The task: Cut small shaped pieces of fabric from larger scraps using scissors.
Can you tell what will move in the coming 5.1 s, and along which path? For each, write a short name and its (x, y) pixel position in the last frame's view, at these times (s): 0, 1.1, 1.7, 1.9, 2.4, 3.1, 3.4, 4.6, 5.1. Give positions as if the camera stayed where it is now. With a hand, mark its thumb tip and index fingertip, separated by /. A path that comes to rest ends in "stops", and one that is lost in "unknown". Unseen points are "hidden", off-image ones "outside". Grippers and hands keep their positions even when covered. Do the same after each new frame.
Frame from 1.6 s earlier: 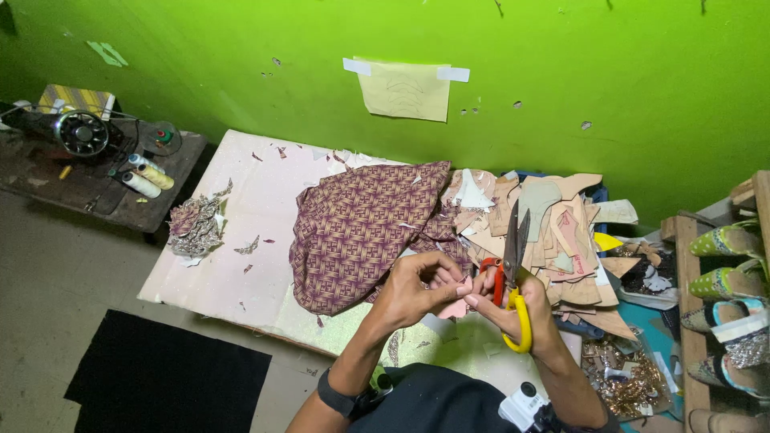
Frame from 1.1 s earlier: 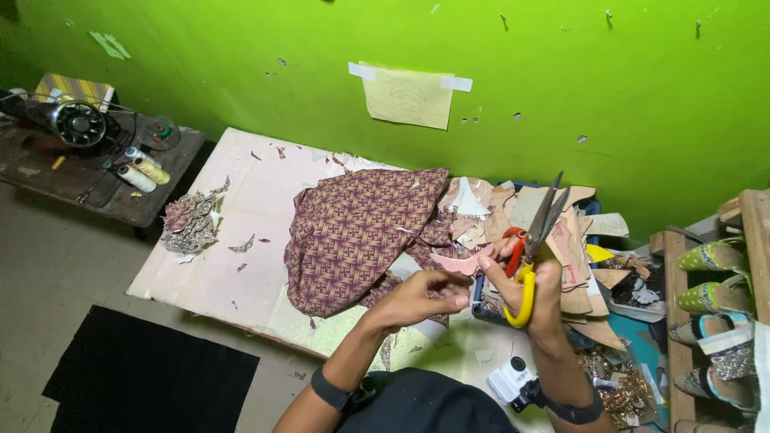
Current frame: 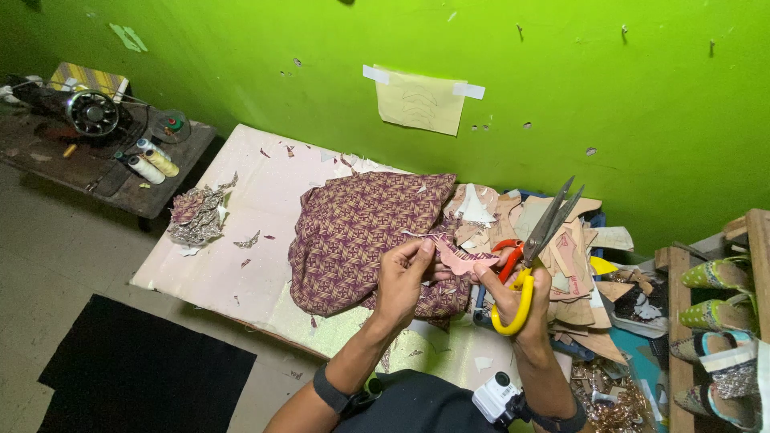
scissors with red and yellow handles: (527, 259) (522, 265) (521, 268) (518, 268) (500, 315) (487, 326) stops
pink pattern template: (461, 260) (452, 263) (452, 261) (450, 261) (430, 247) (444, 263) (445, 263) (451, 266) (451, 266)
left hand: (429, 243)/(445, 251) (447, 260)/(445, 256) (452, 266)/(445, 249) (455, 269)/(443, 242) (430, 256)/(420, 222) (444, 269)/(447, 237) (446, 270)/(449, 237) (451, 276)/(455, 240) (452, 278)/(457, 243)
right hand: (480, 269)/(496, 261) (479, 274)/(495, 269) (481, 274)/(496, 268) (478, 273)/(493, 270) (487, 324)/(494, 320) (474, 339)/(482, 335) (476, 341)/(485, 339) (484, 348)/(487, 338) (475, 348)/(485, 334)

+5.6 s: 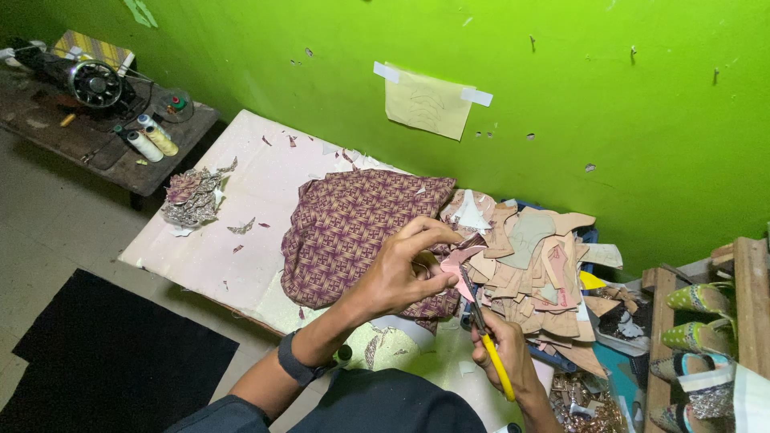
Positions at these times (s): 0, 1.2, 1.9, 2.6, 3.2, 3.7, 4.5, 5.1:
scissors with red and yellow handles: (481, 328) (483, 327) (499, 336) (522, 295) (522, 295) (504, 370) stops
pink pattern template: (455, 266) (461, 270) (446, 269) (446, 310) (437, 310) (398, 302) (410, 324) (411, 327)
purple patterned fabric: (361, 235) (359, 234) (362, 236) (376, 235) (368, 230) (358, 225) stops
left hand: (455, 279)/(461, 243) (459, 285)/(463, 243) (443, 286)/(450, 249) (442, 326)/(461, 281) (430, 323)/(465, 294) (376, 311)/(428, 292) (391, 337)/(447, 330) (393, 342)/(450, 337)
right hand: (471, 350)/(479, 337) (468, 339)/(478, 333) (497, 358)/(481, 336) (480, 298)/(492, 292) (481, 304)/(492, 298) (515, 401)/(504, 376) (521, 409)/(509, 375) (531, 417)/(519, 376)

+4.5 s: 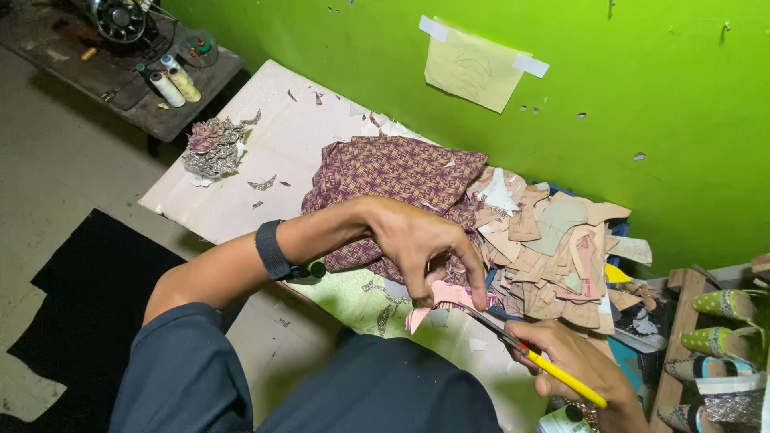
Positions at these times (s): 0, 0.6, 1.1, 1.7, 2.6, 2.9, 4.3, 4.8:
pink pattern template: (442, 296) (443, 299) (442, 300) (447, 298) (448, 310) (449, 310) (450, 313) (457, 294)
left hand: (421, 308)/(479, 306) (423, 312)/(484, 312) (424, 313)/(485, 317) (429, 312)/(489, 313) (426, 327)/(497, 327) (429, 329)/(498, 325) (429, 331)/(501, 331) (436, 317)/(503, 306)
right hand: (548, 391)/(530, 357) (555, 399)/(539, 359) (549, 397)/(537, 356) (557, 389)/(534, 357) (560, 397)/(511, 329) (554, 401)/(514, 326) (571, 408)/(522, 352) (553, 380)/(529, 348)

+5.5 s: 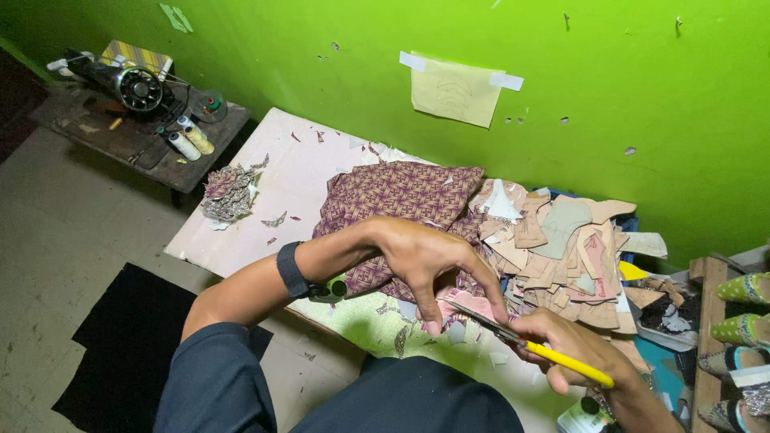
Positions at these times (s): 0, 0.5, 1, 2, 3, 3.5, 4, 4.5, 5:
scissors with red and yellow handles: (520, 342) (520, 341) (518, 338) (462, 273) (392, 255) (373, 255) (370, 298) (375, 307) (376, 303)
pink pattern template: (455, 301) (459, 301) (461, 300) (416, 268) (343, 225) (331, 221) (313, 205) (302, 200) (306, 192)
purple patterned fabric: (397, 207) (403, 206) (406, 207) (389, 208) (364, 199) (360, 196) (354, 199) (357, 204) (359, 197)
left hand: (430, 340)/(502, 319) (433, 340)/(506, 318) (436, 340)/(507, 317) (420, 280)/(425, 242) (344, 227)/(355, 215) (347, 241)/(338, 221) (336, 221)/(320, 202) (325, 217)/(308, 196) (327, 211)/(313, 189)
right hand: (565, 387)/(536, 354) (564, 384)/(538, 352) (563, 380)/(534, 351) (426, 276)/(441, 274) (365, 251)/(377, 250) (356, 251)/(375, 250) (341, 302)/(382, 295) (352, 317)/(388, 318) (355, 311)/(388, 317)

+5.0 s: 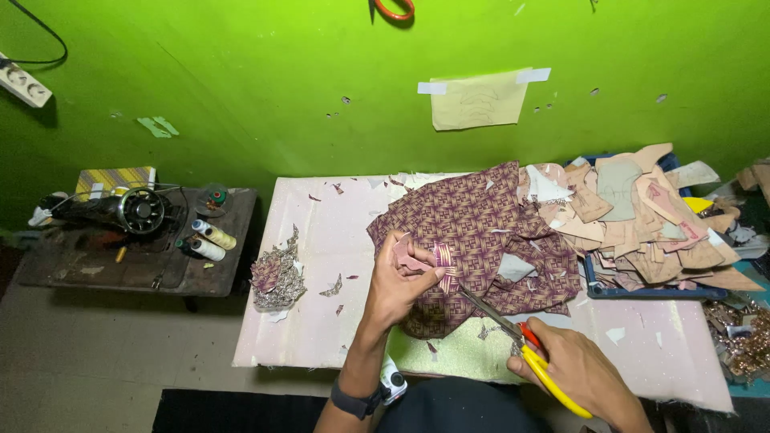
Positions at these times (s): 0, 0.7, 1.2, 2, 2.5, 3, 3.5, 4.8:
scissors with red and yellow handles: (521, 342) (518, 325) (512, 319) (510, 323) (504, 316) (511, 314) stops
pink pattern template: (410, 259) (418, 236) (414, 230) (418, 242) (425, 248) (431, 250) (432, 247) (431, 254)
left hand: (442, 270)/(417, 253) (446, 248)/(424, 229) (444, 240)/(420, 225) (449, 250)/(425, 234) (460, 253)/(435, 238) (467, 257)/(441, 244) stops
right hand: (508, 359)/(537, 351) (505, 338)/(522, 335) (503, 327)/(525, 330) (501, 330)/(514, 341) (482, 324)/(511, 320) (500, 320)/(506, 322) (490, 320)/(516, 311) (500, 324)/(514, 319)

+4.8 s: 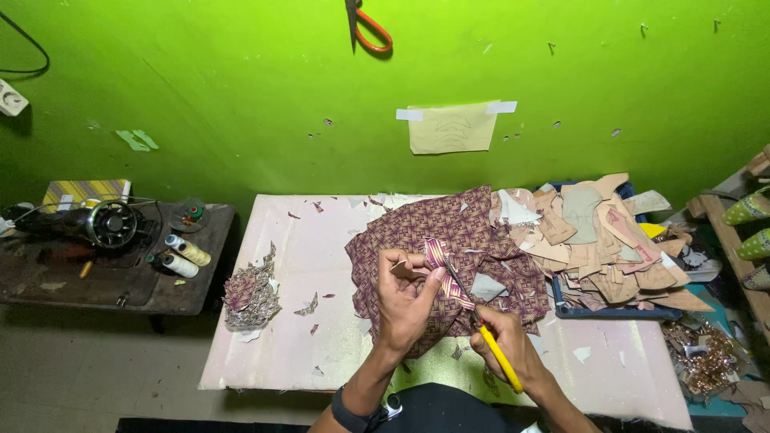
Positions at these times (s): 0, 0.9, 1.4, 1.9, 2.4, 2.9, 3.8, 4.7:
scissors with red and yellow handles: (481, 326) (483, 327) (484, 328) (481, 328) (483, 331) (484, 326) (530, 342) (488, 343)
left hand: (439, 273)/(415, 263) (445, 276)/(419, 265) (444, 274)/(419, 266) (444, 275)/(420, 267) (446, 277)/(421, 272) (441, 278)/(417, 277) (426, 263)/(406, 253) (435, 279)/(419, 267)
right hand: (470, 338)/(486, 335) (475, 343)/(483, 337) (474, 337)/(482, 341) (462, 346)/(482, 330) (474, 347)/(481, 336) (474, 343)/(484, 341) (544, 351)/(524, 374) (506, 338)/(484, 378)

